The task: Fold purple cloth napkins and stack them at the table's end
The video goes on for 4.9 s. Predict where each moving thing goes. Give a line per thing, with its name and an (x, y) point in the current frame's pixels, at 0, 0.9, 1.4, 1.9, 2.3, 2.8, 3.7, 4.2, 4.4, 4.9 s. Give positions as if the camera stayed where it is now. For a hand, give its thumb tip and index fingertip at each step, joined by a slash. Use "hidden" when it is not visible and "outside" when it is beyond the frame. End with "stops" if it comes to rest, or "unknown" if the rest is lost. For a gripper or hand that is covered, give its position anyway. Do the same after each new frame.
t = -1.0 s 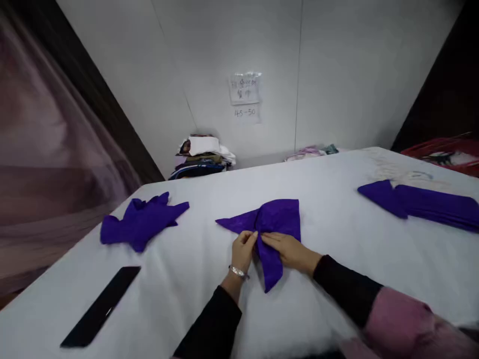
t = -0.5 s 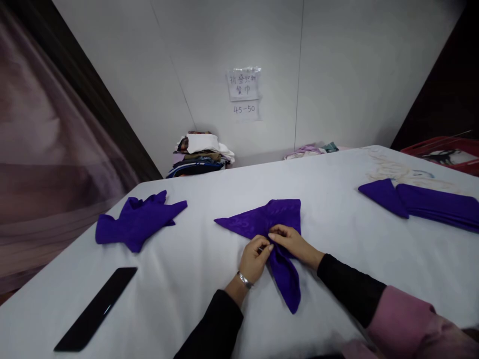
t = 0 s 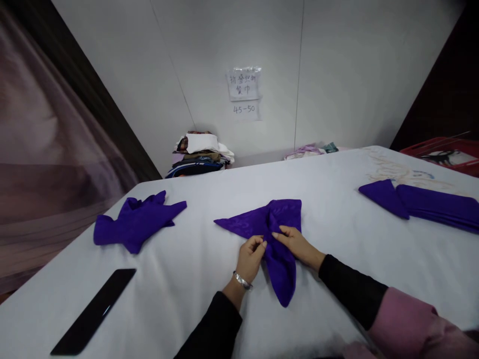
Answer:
purple cloth napkin: (272, 234) (265, 237) (271, 244) (242, 150) (258, 212) (258, 239) (273, 223) (275, 227) (274, 228) (283, 216)
left hand: (267, 242)/(264, 247) (245, 226)/(241, 223) (259, 222)/(256, 227) (192, 109)/(192, 108) (197, 231)/(197, 214) (220, 292)/(226, 275) (227, 241)/(231, 231) (225, 217)/(221, 209) (223, 220)/(223, 219) (247, 174)/(245, 176)
right hand: (272, 234)/(275, 239) (286, 252)/(282, 246) (298, 243)/(289, 232) (308, 132)/(312, 125) (322, 198)/(321, 193) (322, 239)/(318, 227) (275, 276)/(255, 250) (273, 276)/(255, 252) (263, 287)/(256, 258) (282, 256)/(285, 257)

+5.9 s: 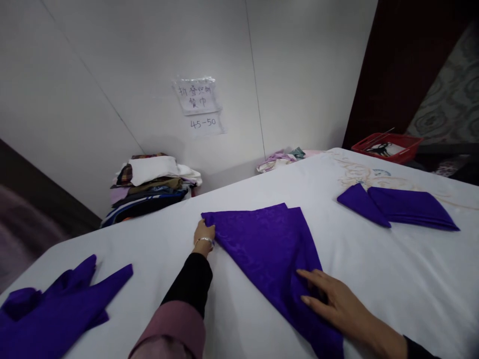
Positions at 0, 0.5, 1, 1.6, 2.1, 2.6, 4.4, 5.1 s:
purple cloth napkin: (271, 254) (237, 297) (236, 304) (264, 299) (260, 296) (257, 294) (252, 293) (266, 288)
left hand: (213, 223)/(204, 219) (145, 335)/(126, 320) (127, 344)/(114, 335) outside outside/(178, 358) outside/(175, 345) outside/(155, 346) unknown
right hand: (307, 297)/(297, 271) (310, 325)/(291, 288) (345, 301)/(320, 278) (370, 242)/(351, 233) (260, 237)/(257, 235) (258, 224)/(256, 223) (244, 252)/(240, 239) (310, 346)/(290, 290)

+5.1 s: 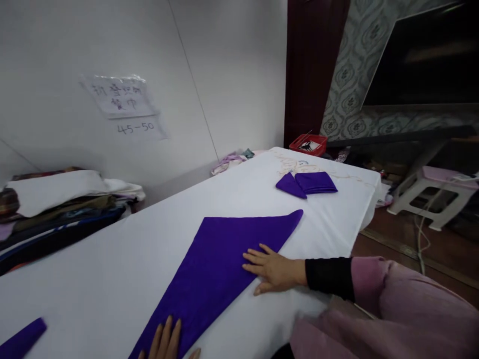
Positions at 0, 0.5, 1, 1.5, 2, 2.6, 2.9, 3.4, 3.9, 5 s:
right hand: (256, 297)/(242, 265) (296, 237)/(293, 220) (287, 242)/(284, 222) (244, 309)/(229, 285) (249, 307)/(233, 285) (244, 309)/(228, 287) (254, 291)/(240, 270) (291, 224)/(286, 217) (209, 263)/(205, 244) (199, 260)/(193, 244)

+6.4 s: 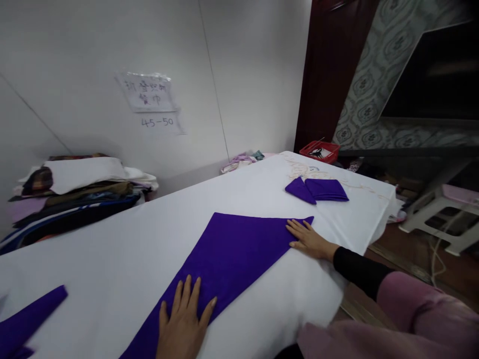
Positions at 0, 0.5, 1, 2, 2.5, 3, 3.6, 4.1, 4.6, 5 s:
left hand: (213, 302)/(200, 278) (214, 301)/(200, 278) (217, 301)/(203, 280) (221, 304)/(206, 281) (223, 310)/(205, 286) outside/(129, 357) (222, 299)/(202, 275) (159, 339)/(134, 327) (215, 305)/(200, 281) (211, 304)/(196, 280)
right hand: (289, 247)/(283, 228) (299, 236)/(296, 217) (253, 295)/(241, 267) (236, 309)/(221, 285) (239, 310)/(223, 286) unknown

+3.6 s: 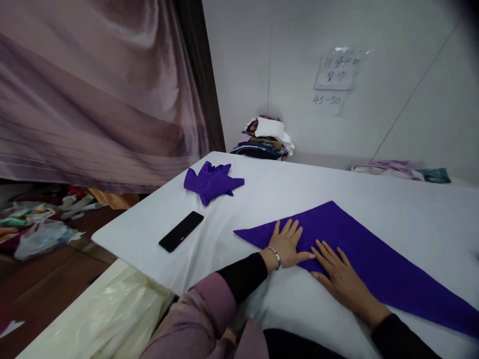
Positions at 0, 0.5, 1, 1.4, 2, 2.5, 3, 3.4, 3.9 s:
left hand: (312, 255)/(302, 227) (266, 233)/(258, 216) (301, 252)/(296, 229) (297, 249)/(294, 226) stops
right hand: (314, 274)/(310, 249) (313, 271)/(309, 245) (312, 270)/(310, 243) (370, 283)/(370, 258) (468, 305)/outside (328, 243)/(326, 222) (320, 216)/(322, 204) (322, 210)/(326, 200) (367, 255)/(369, 238)

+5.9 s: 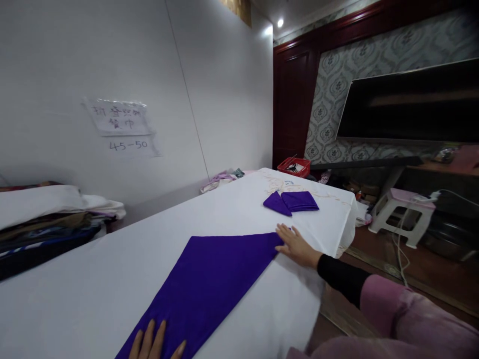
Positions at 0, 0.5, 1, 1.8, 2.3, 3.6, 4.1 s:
right hand: (276, 249)/(274, 231) (277, 261)/(273, 244) (245, 290)/(239, 262) (272, 277)/(263, 256) unknown

